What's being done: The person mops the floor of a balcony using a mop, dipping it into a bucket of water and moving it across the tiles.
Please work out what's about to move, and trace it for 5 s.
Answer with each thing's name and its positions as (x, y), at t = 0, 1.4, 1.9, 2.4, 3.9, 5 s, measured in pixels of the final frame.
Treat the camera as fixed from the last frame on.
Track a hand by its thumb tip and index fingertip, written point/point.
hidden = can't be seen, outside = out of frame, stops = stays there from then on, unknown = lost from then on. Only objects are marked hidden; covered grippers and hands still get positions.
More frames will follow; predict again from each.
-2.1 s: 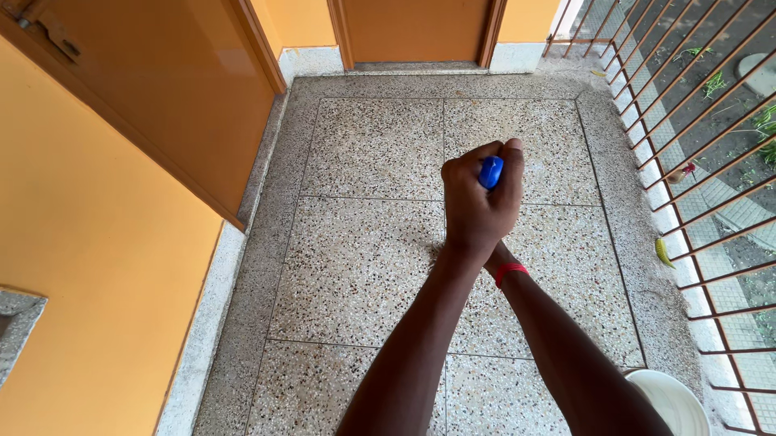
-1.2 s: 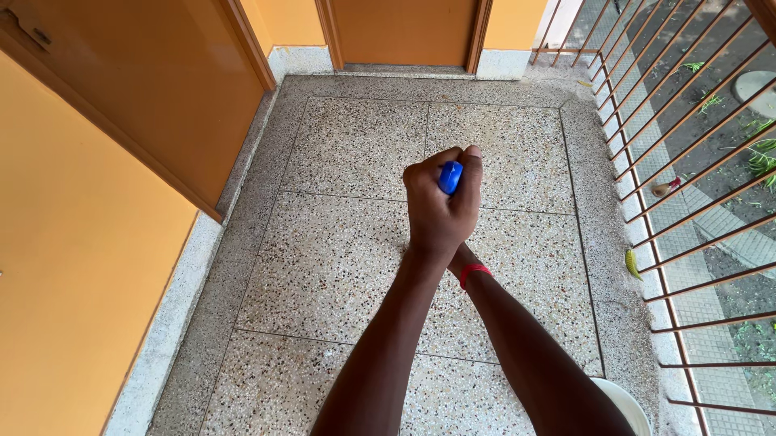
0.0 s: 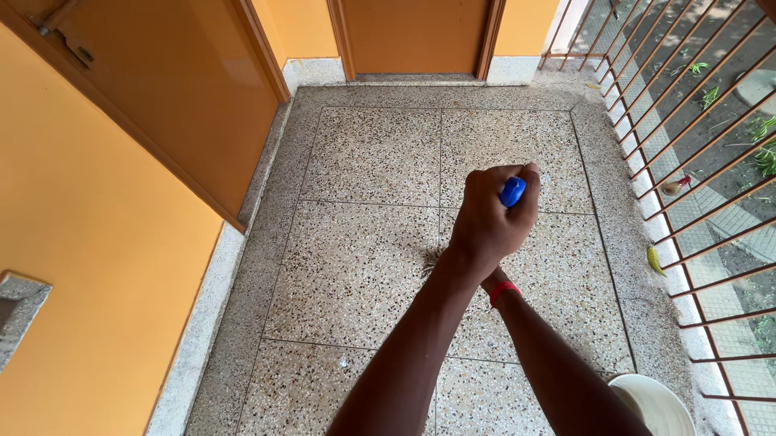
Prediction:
mop with grey handle and blue ends: (483, 233) (505, 283) (533, 284) (513, 280) (518, 290) (639, 309)
left hand: (539, 170)/(522, 207) (577, 177)/(558, 226) (578, 222)/(567, 263) (598, 223)/(579, 265) (567, 184)/(554, 231) (736, 227)/(710, 267)
right hand: (448, 245)/(451, 242) (481, 297)/(480, 291) (508, 282)/(516, 278) (464, 284)/(471, 279) (496, 301)/(506, 300) (605, 317)/(613, 319)

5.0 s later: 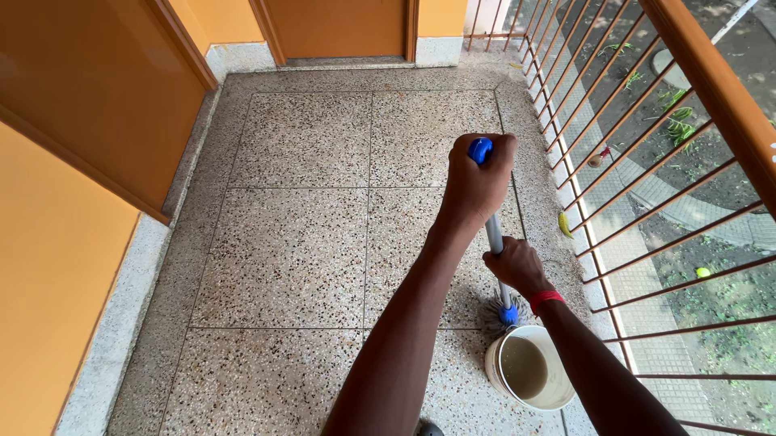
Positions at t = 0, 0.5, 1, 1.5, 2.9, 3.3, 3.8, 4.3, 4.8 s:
mop with grey handle and blue ends: (493, 234) (518, 247) (515, 264) (511, 316) (610, 309) (613, 325) (592, 314) (546, 291) (463, 258)
white bucket: (531, 367) (541, 376) (553, 421) outside outside stops
left hand: (515, 138)/(503, 176) (549, 153)/(532, 191) (542, 166)/(523, 198) (526, 210)/(512, 238) (697, 235)/(651, 270) (685, 245)/(650, 279) (650, 239)/(611, 268) (598, 235)/(569, 269) (530, 175)/(498, 217)
right hand: (490, 253)/(499, 254) (506, 267)/(517, 272) (506, 286)/(516, 290) (505, 328)/(513, 329) (586, 318)/(597, 322) (591, 338)/(602, 345) (578, 324)/(582, 321) (525, 297)/(538, 301) (434, 274)/(441, 266)

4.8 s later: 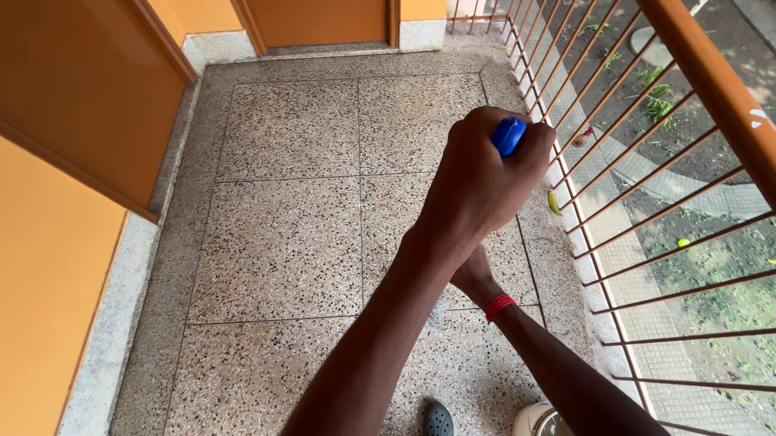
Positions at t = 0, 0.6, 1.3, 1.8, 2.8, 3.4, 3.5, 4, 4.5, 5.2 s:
mop with grey handle and blue ends: (469, 230) (395, 243) (534, 261) (583, 307) (455, 222) (352, 235) (341, 240) (328, 242) (365, 251) (291, 256)
left hand: (545, 134)/(514, 178) (523, 158)/(500, 189) (570, 171)/(551, 210) (601, 224)/(587, 254) (482, 171)/(471, 205) (446, 160)/(430, 190) (431, 167)/(412, 200) (312, 127)/(306, 175) (305, 180)/(305, 217) (232, 148)/(255, 207)
right hand: (436, 252)/(442, 244) (382, 246)/(384, 247) (524, 274)/(527, 271) (577, 317)/(572, 306) (437, 224)/(446, 218) (336, 249)/(342, 244) (325, 253)/(332, 249) (335, 253)/(342, 249) (384, 257)/(383, 251) (292, 265)/(299, 257)

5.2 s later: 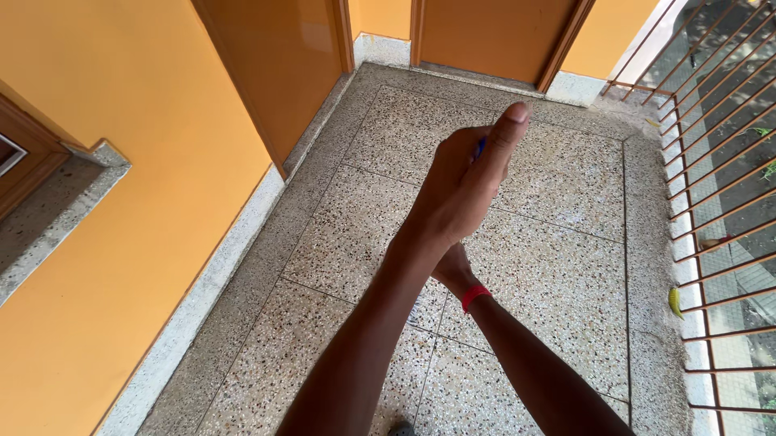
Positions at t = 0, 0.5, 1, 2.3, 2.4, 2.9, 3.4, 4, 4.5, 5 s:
mop with grey handle and blue ends: (445, 236) (399, 210) (400, 198) (392, 166) (395, 167) (395, 181) (367, 195) (369, 203) (372, 228) (373, 258)
left hand: (511, 125)/(485, 181) (424, 92)/(429, 130) (416, 68)/(446, 103) (324, 137)/(316, 97) (324, 131)/(312, 93) (415, 52)/(366, 14) (374, 43)/(373, 93) (384, 61)/(375, 104) (386, 94)/(375, 136) (378, 142)/(370, 179)
right hand: (415, 246)/(421, 242) (402, 178)/(401, 181) (447, 88)/(411, 83) (429, 50)/(405, 102) (430, 51)/(407, 102) (386, 108)/(392, 126) (347, 140)/(358, 118) (342, 144)/(354, 125) (340, 172)/(352, 150) (337, 210)/(345, 197)

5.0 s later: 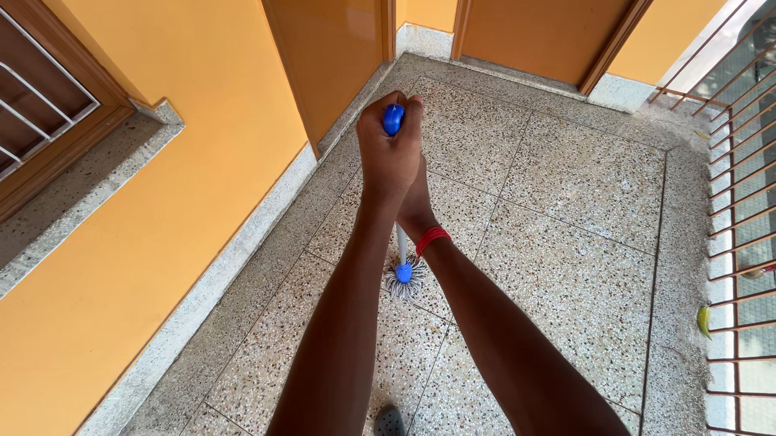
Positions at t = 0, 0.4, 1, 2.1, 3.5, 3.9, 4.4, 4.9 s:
mop with grey handle and blue ends: (400, 216) (394, 217) (377, 218) (433, 250) (376, 255) (345, 278) (334, 242) (441, 272)
left hand: (418, 101)/(407, 135) (412, 114)/(400, 147) (392, 134)/(378, 164) (412, 157)/(406, 181) (413, 198)/(391, 234) (427, 300)/(406, 302) (399, 194)/(380, 218) (444, 179)/(430, 217)
right hand: (372, 171)/(380, 160) (372, 180)/(379, 166) (364, 210)/(370, 204) (428, 268)/(435, 277) (368, 263)/(374, 265) (332, 276)/(335, 282) (330, 250)/(335, 252) (440, 290)/(447, 290)

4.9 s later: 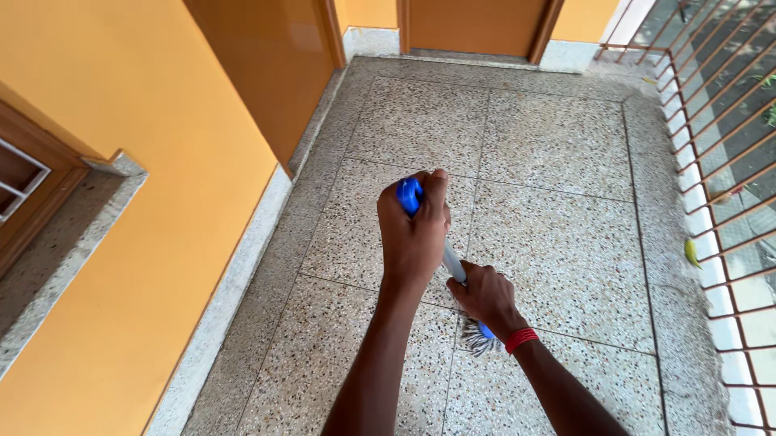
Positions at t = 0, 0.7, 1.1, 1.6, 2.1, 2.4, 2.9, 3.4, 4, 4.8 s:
mop with grey handle and blue ends: (452, 264) (601, 331) (595, 315) (519, 277) (425, 270) (403, 256) (395, 246) (347, 254) (331, 272) (389, 253)
left hand: (443, 172)/(437, 213) (563, 301)/(568, 326) (585, 279)/(583, 308) (578, 196)/(559, 242) (548, 244)/(518, 267) (499, 220)/(481, 239) (453, 190)/(441, 225) (403, 230)/(396, 251) (402, 226)/(375, 258) (376, 165)/(366, 209)
right hand: (451, 280)/(456, 279) (591, 334)/(599, 332) (580, 316)/(591, 318) (496, 282)/(503, 278) (399, 270)/(400, 273) (384, 260)/(389, 262) (394, 242)/(396, 249) (338, 258)/(348, 261) (325, 276)/(327, 275) (395, 264)/(403, 262)

